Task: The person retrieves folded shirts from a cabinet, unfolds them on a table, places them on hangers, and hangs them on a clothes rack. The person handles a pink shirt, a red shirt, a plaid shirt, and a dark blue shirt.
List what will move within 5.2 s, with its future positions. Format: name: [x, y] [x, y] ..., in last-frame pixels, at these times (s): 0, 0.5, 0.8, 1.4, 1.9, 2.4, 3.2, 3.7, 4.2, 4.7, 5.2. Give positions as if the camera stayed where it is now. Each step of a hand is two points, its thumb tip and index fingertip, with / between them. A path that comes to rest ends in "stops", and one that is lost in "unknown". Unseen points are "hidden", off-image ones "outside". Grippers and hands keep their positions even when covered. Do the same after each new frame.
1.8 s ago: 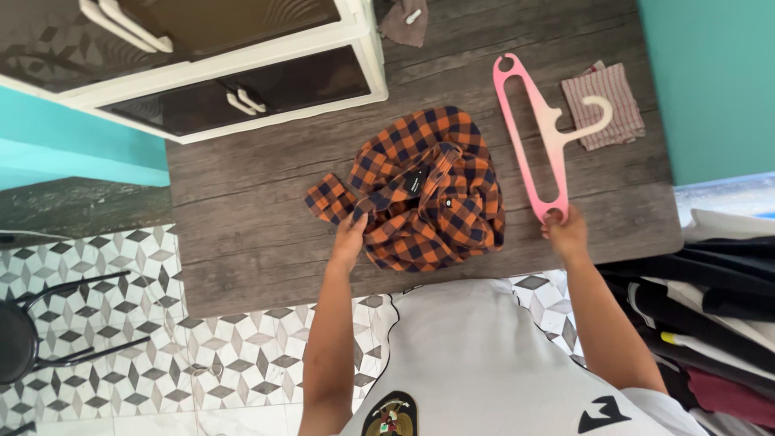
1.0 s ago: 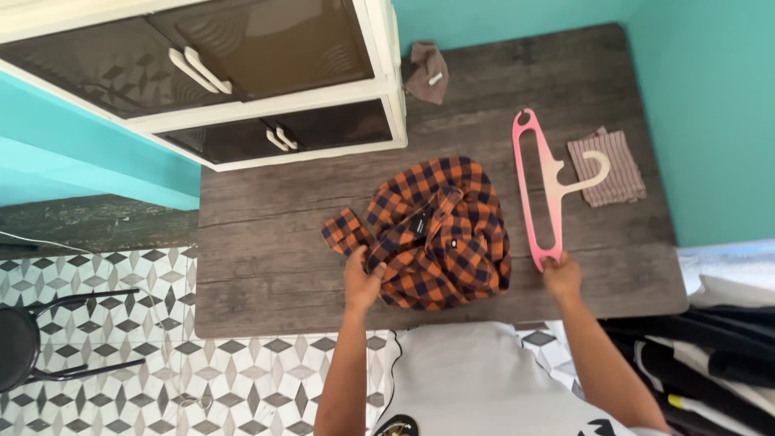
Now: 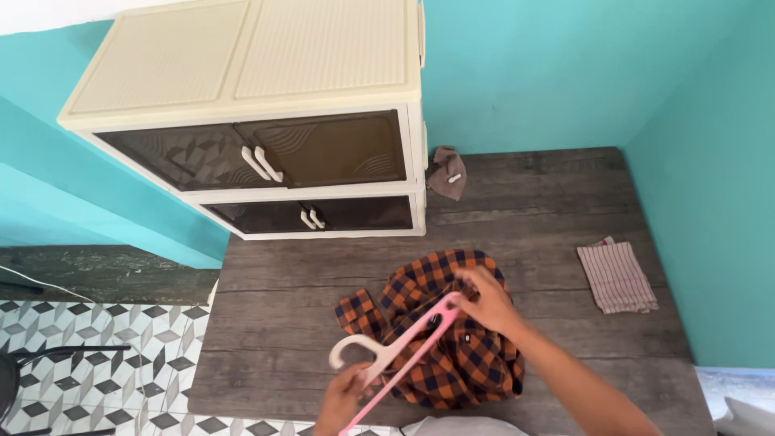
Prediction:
pink and white plastic hanger: [394, 355] [350, 332] [406, 327] [340, 267] [359, 278] [417, 285] [404, 284] [370, 290] [366, 293] [338, 294] [328, 286]
orange and navy plaid shirt: [446, 333] [437, 333] [451, 334] [435, 315] [431, 300] [420, 304] [422, 291] [423, 282] [412, 300] [416, 297] [439, 265]
left hand: [369, 377]/[377, 368] [361, 357]/[361, 348] [406, 350]/[404, 334] [352, 285]/[349, 277] [362, 300]/[364, 280] [410, 299]/[419, 293] [385, 304]/[388, 298] [358, 305]/[366, 292] [355, 304]/[359, 296] [341, 300]/[343, 294] [323, 292]/[322, 288]
right hand: [455, 307]/[457, 282] [457, 319]/[459, 294] [458, 335]/[453, 325] [475, 314]/[471, 300] [466, 249]/[461, 247] [478, 270]/[471, 251] [456, 227]/[461, 220] [385, 292]/[391, 278] [413, 259]/[414, 253] [457, 257]/[456, 232] [525, 230]/[535, 222]

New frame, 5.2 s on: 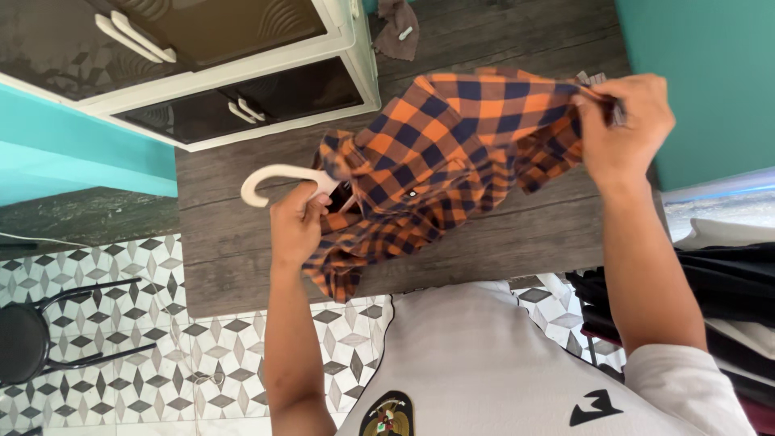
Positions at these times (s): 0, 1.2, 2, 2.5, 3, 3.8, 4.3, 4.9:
pink and white plastic hanger: [327, 188] [363, 197] [391, 190] [429, 140] [418, 150] [419, 146] [419, 142] [416, 155]
orange and navy plaid shirt: [436, 163] [419, 194] [416, 197] [429, 186] [438, 193] stops
left hand: [322, 194]/[321, 190] [353, 203]/[356, 194] [377, 199]/[379, 187] [320, 172]/[315, 161] [379, 174]/[347, 132] [367, 154]/[351, 153] [357, 152]/[338, 113] [367, 148]/[358, 128]
right hand: [571, 106]/[586, 95] [503, 158]/[500, 130] [461, 169]/[449, 158] [522, 135]/[513, 123] [518, 145]/[511, 134] stops

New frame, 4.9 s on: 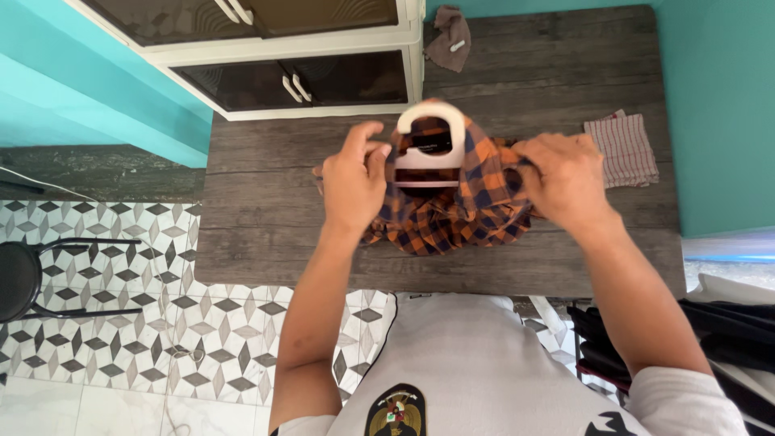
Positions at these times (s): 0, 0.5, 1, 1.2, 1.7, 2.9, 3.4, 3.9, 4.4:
pink and white plastic hanger: [432, 160] [643, 55] [619, 94] [527, 136] [405, 146] [269, 204] [454, 204] [574, 356] [650, 342]
orange and navy plaid shirt: [451, 196] [535, 134] [559, 159] [516, 186] [452, 173] [361, 232] [469, 239] [577, 339] [627, 355]
left hand: [387, 149]/[380, 130] [364, 199]/[361, 169] [284, 191]/[260, 162] [354, 212]/[303, 142] [281, 180]/[289, 164] [184, 230]/[184, 223] [380, 220]/[386, 205] [499, 280]/[519, 280] [603, 346]/[600, 334]
right hand: [529, 163]/[520, 149] [691, 100]/[684, 99] [700, 108]/[693, 102] [655, 124]/[648, 118] [551, 144]/[637, 61] [547, 215]/[561, 206] [601, 328]/[636, 320] outside/[716, 431] [613, 379]/[612, 364]

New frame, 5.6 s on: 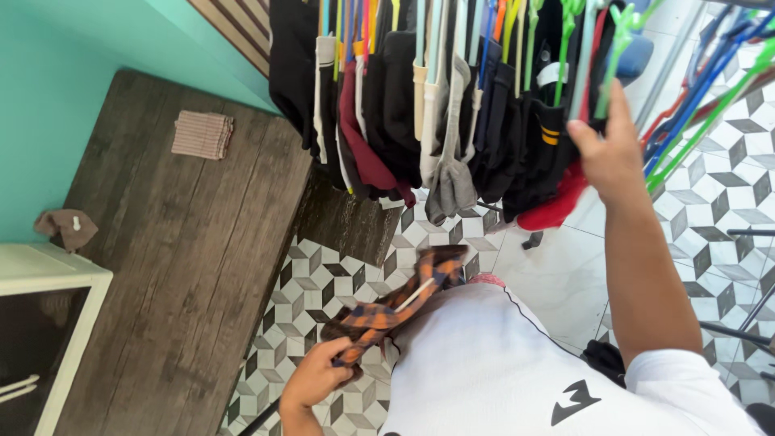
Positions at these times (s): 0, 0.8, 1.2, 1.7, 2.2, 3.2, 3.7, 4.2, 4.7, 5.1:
pink and white plastic hanger: [412, 298] [505, 195] [556, 120] [619, 35] [610, 31] [647, 9] hidden hidden hidden hidden
orange and navy plaid shirt: [394, 309] [478, 232] [519, 174] [581, 119] [569, 131] [598, 161] [598, 161] [598, 161] hidden hidden
bright red shirt on a hanger: [567, 188] [521, 131] [550, 155] [550, 155] [550, 155] [550, 155] [550, 155] hidden hidden hidden
bunch of empty colored hangers: [702, 103] [702, 103] [702, 103] [702, 103] [715, 59] [712, 94] [740, 59] hidden hidden hidden
left hand: [350, 375]/[354, 361] [462, 291]/[457, 285] [518, 214]/[511, 213] [627, 150]/[601, 143] [613, 158]/[589, 133] [406, 276]/[401, 255] [348, 324]/[343, 311] [345, 356]/[336, 345] outside/[301, 430] outside
right hand: [571, 126]/[599, 82] [507, 124]/[513, 96] [598, 82]/[578, 69] [638, 91]/[634, 55] [638, 114]/[660, 94] [717, 141]/[737, 110] [696, 114]/[764, 71] [396, 243]/[388, 215] [298, 403]/[279, 397] outside/[140, 431]

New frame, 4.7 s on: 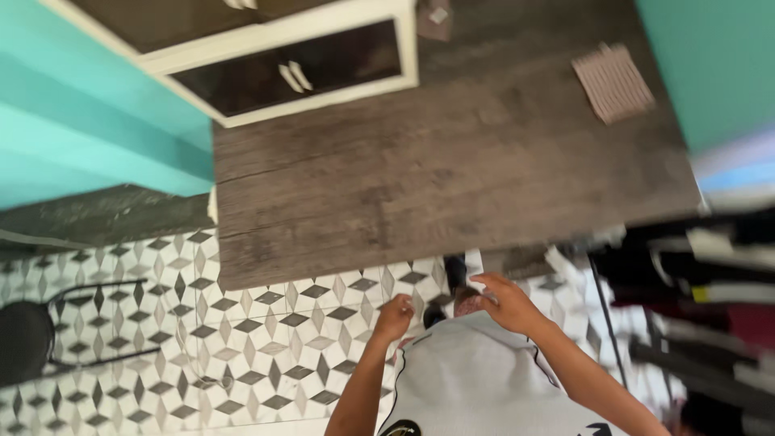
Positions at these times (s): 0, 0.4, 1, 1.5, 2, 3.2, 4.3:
lower left cabinet door: [236, 85] [236, 85] [236, 85] [236, 85] [236, 85] [208, 51] [102, 7]
lower right cabinet door: [348, 57] [348, 57] [348, 57] [348, 57] [348, 57] [366, 22] [400, 85]
left hand: [413, 307]/[411, 296] [353, 246]/[351, 237] [306, 202]/[307, 192] [239, 77]/[227, 58] outside [255, 109]/[241, 112] [287, 46]/[288, 43]
right hand: [480, 300]/[472, 279] [391, 193]/[385, 178] outside [282, 38]/[297, 6] [324, 25]/outside [306, 58]/[316, 35] [394, 134]/[401, 132]

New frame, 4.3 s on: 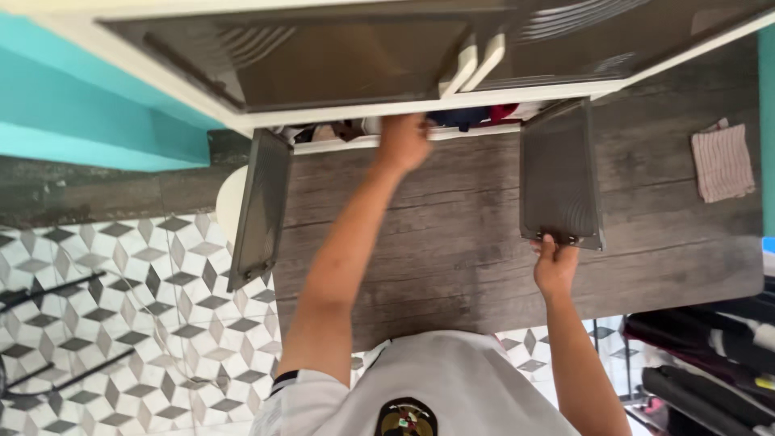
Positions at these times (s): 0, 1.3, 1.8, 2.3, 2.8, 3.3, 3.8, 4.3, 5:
lower left cabinet door: [260, 208] [260, 208] [260, 208] [260, 208] [260, 208] [260, 208] [337, 225] [383, 290] [383, 290]
lower right cabinet door: [559, 172] [549, 165] [505, 127] [505, 127] [505, 127] [505, 127] [505, 127] [527, 204] [516, 261]
small red garment: [501, 113] [417, 165] [556, 190] hidden hidden hidden hidden hidden hidden
dark blue shirt: [458, 117] [458, 117] [458, 117] [359, 112] [369, 167] [397, 229] [464, 245] [492, 290] [517, 254]
left hand: [427, 127]/[426, 117] [419, 189]/[406, 189] [473, 240]/[473, 213] [366, 103]/[325, 81] [386, 241]/[377, 230] [292, 286]/[265, 272] [398, 298]/[397, 282] [505, 266]/[523, 230] [488, 316]/[445, 250]
right hand: [548, 241]/[555, 235] [528, 234]/[541, 228] [547, 197]/[553, 187] [600, 145]/[616, 130] [454, 266]/[454, 251] [448, 263]/[446, 257] [560, 285]/[559, 283] [603, 369]/[594, 329] [652, 402]/[631, 301]

